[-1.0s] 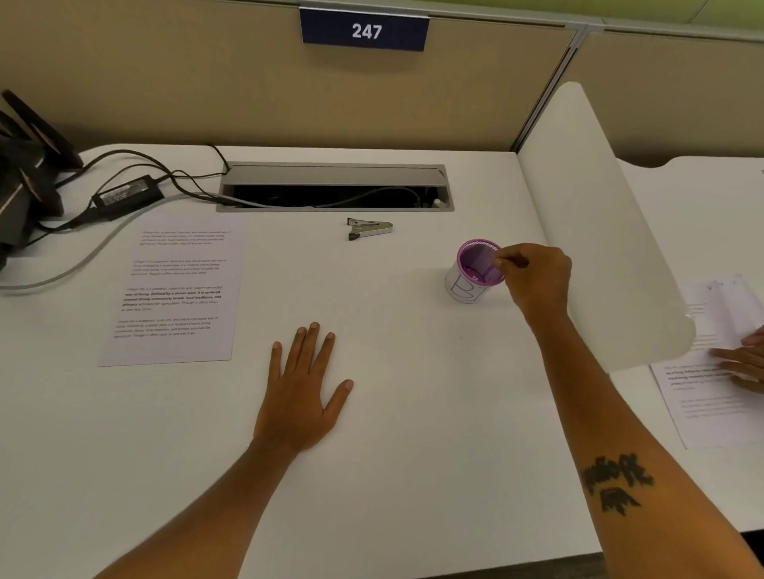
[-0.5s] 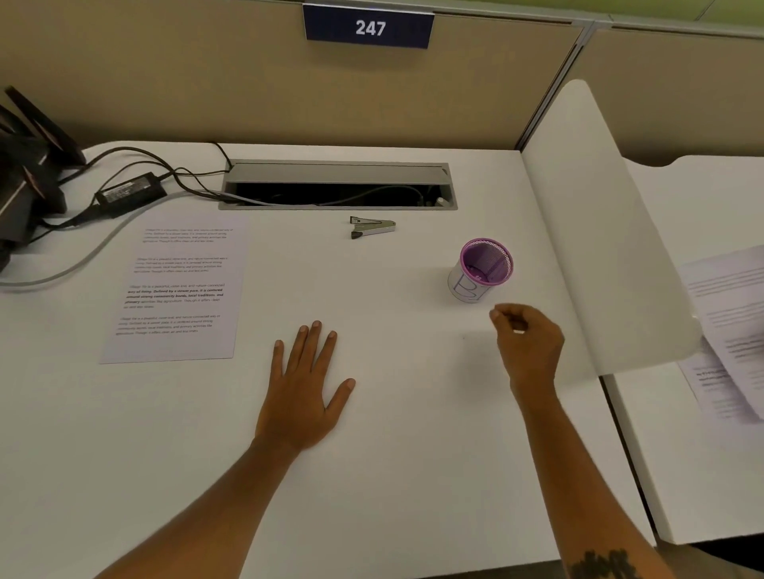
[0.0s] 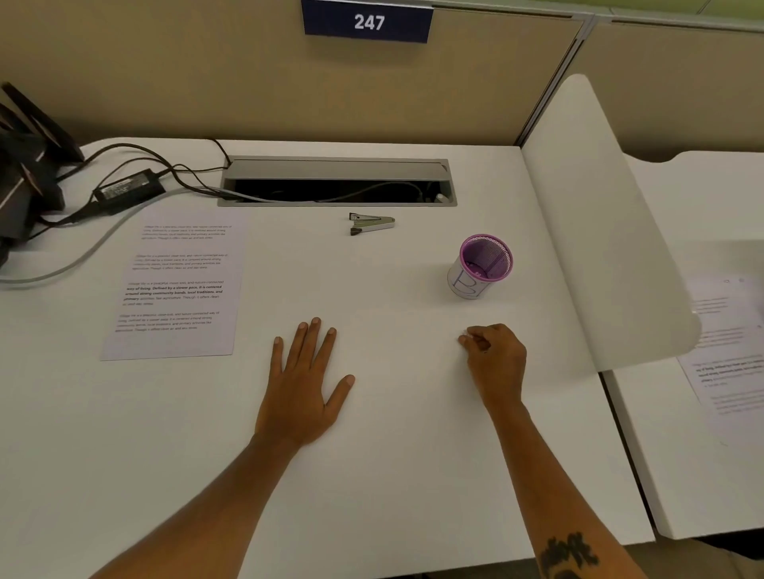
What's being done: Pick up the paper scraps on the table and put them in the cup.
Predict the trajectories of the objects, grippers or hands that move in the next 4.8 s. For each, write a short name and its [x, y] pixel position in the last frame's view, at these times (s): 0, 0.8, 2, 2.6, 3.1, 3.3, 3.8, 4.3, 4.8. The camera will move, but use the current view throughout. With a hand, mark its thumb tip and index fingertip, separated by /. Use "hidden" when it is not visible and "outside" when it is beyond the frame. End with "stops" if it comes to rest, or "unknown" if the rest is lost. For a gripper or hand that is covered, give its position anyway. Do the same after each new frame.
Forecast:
tiny white paper scrap: [464, 332] [462, 328] [491, 247] hidden hidden hidden hidden hidden hidden
tiny white paper scrap: hidden hidden hidden hidden [468, 335] [466, 334] [467, 332] [496, 277] [497, 239]
right hand: [463, 340]/[469, 333] [473, 344]/[467, 340] [500, 252]/[497, 250] [504, 280]/[504, 280] [471, 340]/[473, 338] [472, 339]/[469, 339] [479, 356]/[472, 345] [515, 302]/[507, 300] [508, 245]/[503, 244]

